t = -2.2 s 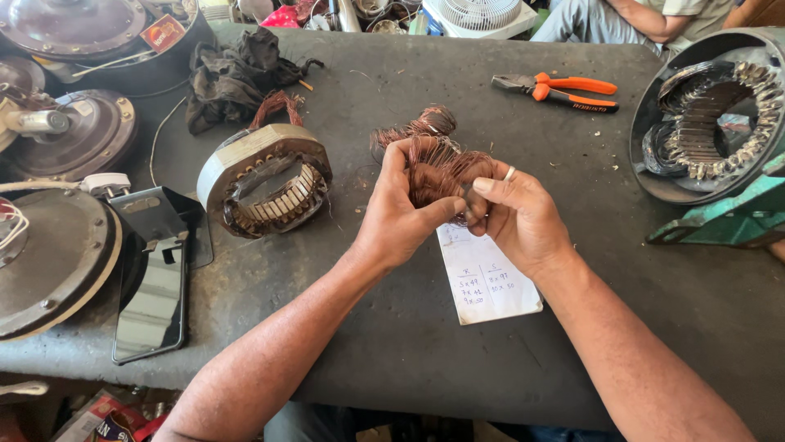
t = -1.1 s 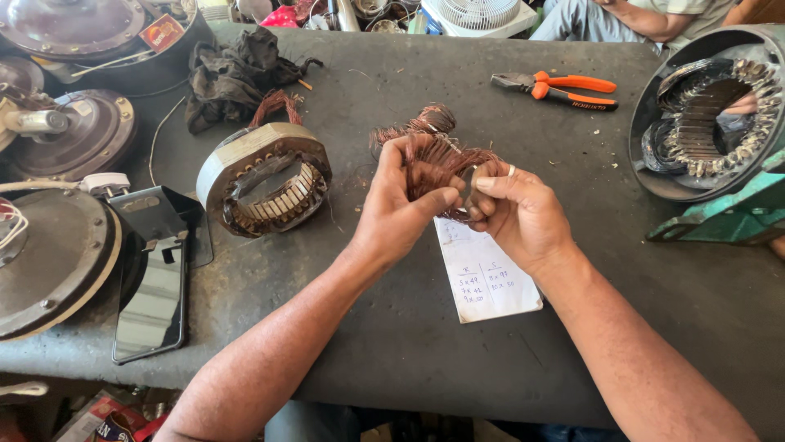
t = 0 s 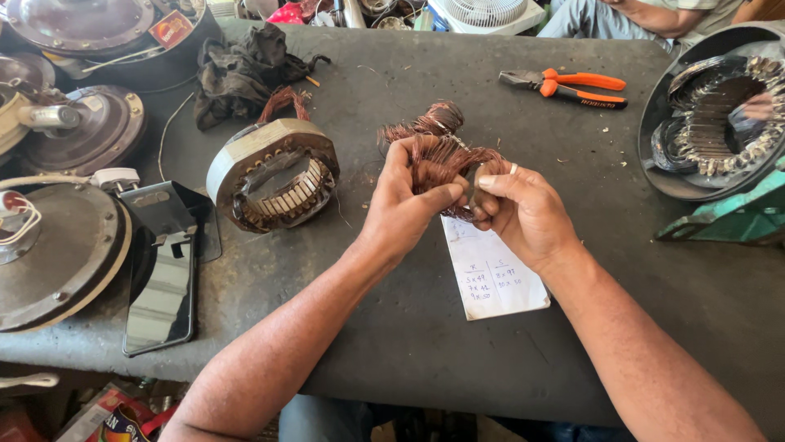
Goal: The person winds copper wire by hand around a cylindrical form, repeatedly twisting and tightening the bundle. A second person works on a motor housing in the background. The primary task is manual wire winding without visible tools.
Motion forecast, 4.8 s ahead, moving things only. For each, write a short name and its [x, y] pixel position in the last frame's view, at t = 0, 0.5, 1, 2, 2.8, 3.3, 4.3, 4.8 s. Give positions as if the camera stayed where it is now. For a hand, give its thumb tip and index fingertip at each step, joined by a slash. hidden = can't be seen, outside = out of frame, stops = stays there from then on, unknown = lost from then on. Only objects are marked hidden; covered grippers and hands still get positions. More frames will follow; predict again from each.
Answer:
left hand: [455, 186]/[437, 145] [458, 189]/[442, 148] [467, 202]/[446, 149] [464, 193]/[442, 146] [468, 206]/[439, 147] [462, 202]/[436, 149] [460, 203]/[439, 151] [460, 196]/[434, 147]

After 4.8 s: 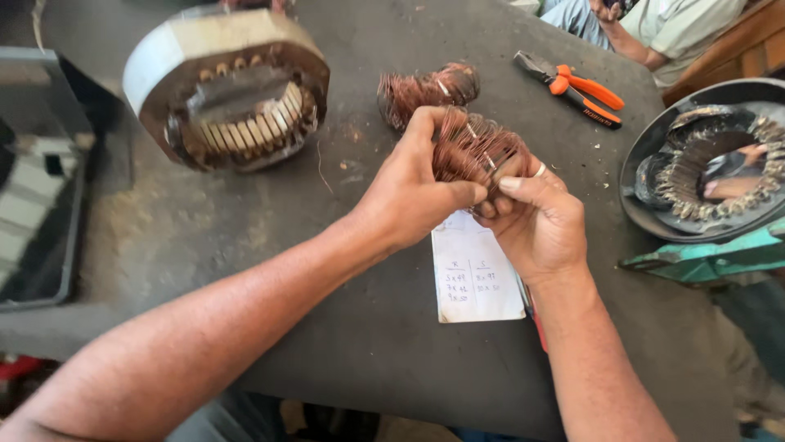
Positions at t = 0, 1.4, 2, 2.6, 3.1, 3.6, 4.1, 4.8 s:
copper wire coil bundle: [476, 151] [480, 164] stops
left hand: [476, 190]/[462, 124] [482, 195]/[469, 135] [480, 191]/[469, 137] [482, 191]/[471, 134] [485, 196]/[473, 138] [487, 207]/[477, 136] [487, 200]/[474, 132] [483, 192]/[473, 136]
right hand: [515, 181]/[509, 178] [518, 181]/[509, 187] [519, 185]/[514, 187] [512, 185]/[514, 189] [525, 186]/[521, 192] [517, 181]/[508, 187] [517, 188]/[515, 193] [520, 178]/[510, 179]

